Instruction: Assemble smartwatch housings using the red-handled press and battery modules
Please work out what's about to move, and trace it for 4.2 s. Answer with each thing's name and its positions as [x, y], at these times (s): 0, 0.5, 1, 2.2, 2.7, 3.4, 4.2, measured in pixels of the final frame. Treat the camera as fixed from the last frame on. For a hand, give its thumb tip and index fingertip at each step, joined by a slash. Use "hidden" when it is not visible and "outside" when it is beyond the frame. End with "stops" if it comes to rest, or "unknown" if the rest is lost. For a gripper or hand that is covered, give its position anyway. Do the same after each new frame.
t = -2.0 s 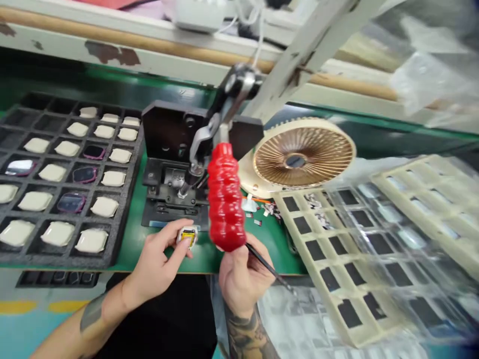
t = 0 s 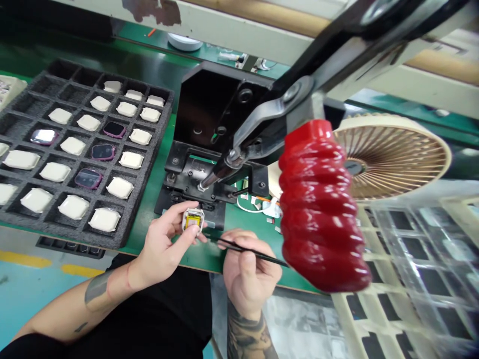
white smartwatch housing with yellow battery: [193, 220] [195, 223] [193, 225] [199, 235] [199, 235] [198, 234] [208, 244]
black tweezers: [249, 251] [233, 238] hidden [234, 236] stops
left hand: [201, 231]/[201, 207] [199, 229]/[201, 208] [197, 228]/[193, 207] [201, 240]/[196, 215] [203, 241]/[197, 215] [201, 238]/[198, 222] [207, 249]/[212, 244]
right hand: [242, 251]/[234, 244] [236, 241]/[234, 236] unknown

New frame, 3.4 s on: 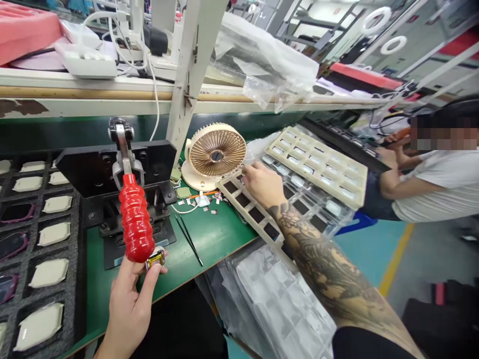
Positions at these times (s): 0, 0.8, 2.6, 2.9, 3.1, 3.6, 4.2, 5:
white smartwatch housing with yellow battery: [155, 259] [164, 262] hidden [148, 258] [149, 261] [160, 261] [160, 259] [157, 255]
white watch back cover: hidden hidden hidden [307, 286] [353, 283] [203, 239] [159, 254] [156, 252]
red press handle: [136, 219] [136, 219] [136, 219] [136, 219] [136, 219] [136, 219] [136, 219] [175, 192]
left hand: [157, 261]/[152, 249] [168, 267]/[170, 259] unknown
right hand: [247, 174]/[244, 173] [172, 252]/[168, 255] [304, 292]/[302, 280] [305, 288]/[305, 280] [335, 274]/[338, 267] [205, 249]/[206, 240] [168, 259]/[165, 239] [155, 238]/[143, 182]

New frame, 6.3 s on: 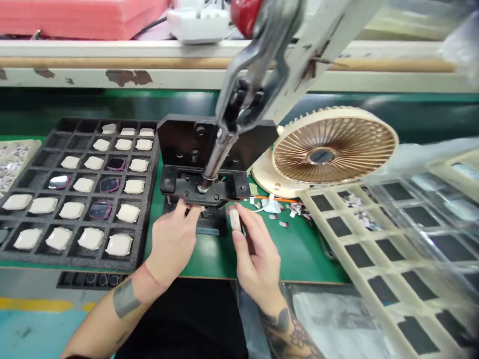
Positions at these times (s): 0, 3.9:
purple smartwatch housing with yellow battery: [116, 164] [168, 255]
left hand: [188, 218]/[197, 208] [170, 257]/[178, 231]
right hand: [233, 232]/[233, 207] [266, 244]/[268, 243]

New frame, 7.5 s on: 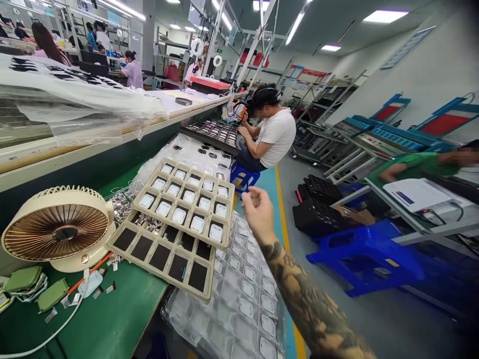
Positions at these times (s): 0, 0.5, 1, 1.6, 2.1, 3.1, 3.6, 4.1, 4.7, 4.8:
black tweezers: hidden hidden hidden outside outside outside outside outside [89, 351] [72, 338]
purple watch back cover: hidden [220, 173] [177, 218] outside stops
right hand: [239, 192]/[239, 189] [210, 167]/[219, 168] [171, 220]/[170, 213] outside outside outside outside outside [86, 354]/outside [86, 348]/outside

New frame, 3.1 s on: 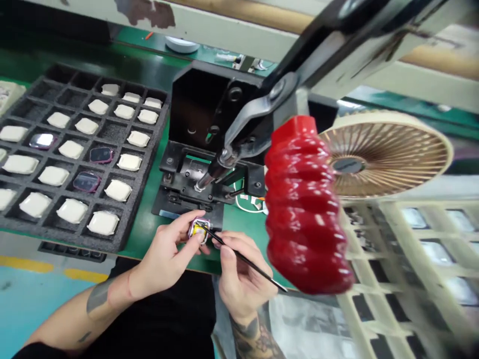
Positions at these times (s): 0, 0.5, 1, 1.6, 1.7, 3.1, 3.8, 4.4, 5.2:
black tweezers: [247, 260] [276, 253] [351, 321] [267, 257] [254, 232] [247, 233] stops
purple smartwatch housing with yellow battery: [199, 230] [191, 220] [192, 222] [194, 231] [195, 229] [199, 226] [200, 238] [206, 238] [196, 242]
purple watch back cover: [224, 239] [224, 239] [224, 239] [224, 239] [224, 239] [201, 222] [199, 232] [204, 233] [190, 235]
left hand: [204, 233]/[209, 212] [199, 228]/[202, 208] [193, 226]/[195, 206] [198, 233]/[198, 216] [199, 233]/[199, 212] [198, 236]/[202, 208] [193, 236]/[204, 219] [199, 237]/[208, 225] [187, 241]/[186, 231]
right hand: [221, 243]/[221, 238] [253, 239]/[250, 235] [384, 346]/[334, 330] [278, 262]/[259, 248] [272, 255]/[250, 237] [200, 234]/[206, 222] [208, 240]/[204, 229] [204, 242]/[205, 233] [203, 251]/[204, 238]

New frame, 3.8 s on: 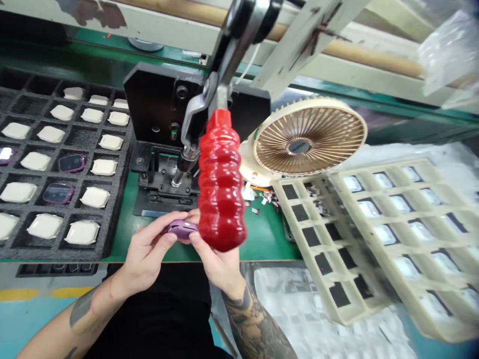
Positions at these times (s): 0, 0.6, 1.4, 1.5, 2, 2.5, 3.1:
purple smartwatch housing with yellow battery: [182, 232] [187, 231] [179, 237] [178, 242] [176, 237] [161, 233] [168, 237]
purple watch back cover: [182, 227] [187, 227] [177, 233] [175, 237] [173, 233] [158, 228] [167, 232]
beige tray of watch covers: [412, 239] [412, 239] [412, 239] [412, 239] [412, 239] [412, 239] [461, 230]
left hand: [175, 232]/[184, 214] [181, 232]/[188, 219] [172, 237]/[171, 229] [170, 239]/[169, 233] [164, 230]/[164, 223] [175, 229]/[166, 228] [179, 239]/[178, 230]
right hand: [190, 232]/[185, 224] [187, 236]/[186, 227] [185, 243]/[187, 232] [183, 251]/[186, 238] [189, 247]/[189, 244] [304, 236]/[314, 225] [411, 245]/[428, 226]

